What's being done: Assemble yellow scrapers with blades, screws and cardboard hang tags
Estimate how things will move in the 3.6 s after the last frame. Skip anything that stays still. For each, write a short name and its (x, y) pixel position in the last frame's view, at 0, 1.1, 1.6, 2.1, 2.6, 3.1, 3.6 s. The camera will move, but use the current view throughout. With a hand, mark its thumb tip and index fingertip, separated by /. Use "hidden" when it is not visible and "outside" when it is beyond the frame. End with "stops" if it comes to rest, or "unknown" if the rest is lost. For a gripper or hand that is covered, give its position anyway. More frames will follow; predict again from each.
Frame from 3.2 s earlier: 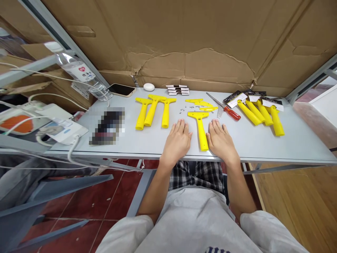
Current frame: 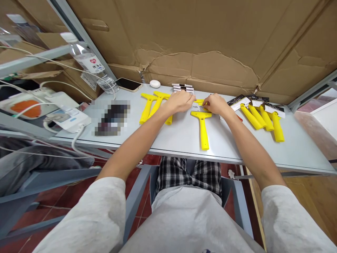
small metal screw: hidden (203, 106) (197, 110) (198, 111) (197, 111) (197, 112) hidden
left hand: (194, 97)/(193, 102) (189, 115)/(194, 111) (189, 114)/(194, 112) (190, 114)/(194, 112) (190, 114)/(195, 112) (190, 114)/(195, 112) (188, 113)/(190, 110)
right hand: (206, 106)/(203, 106) (205, 108)/(204, 108) (199, 114)/(200, 115) (205, 113)/(198, 113) (204, 113)/(197, 114) (204, 113)/(196, 114) (211, 105)/(205, 104)

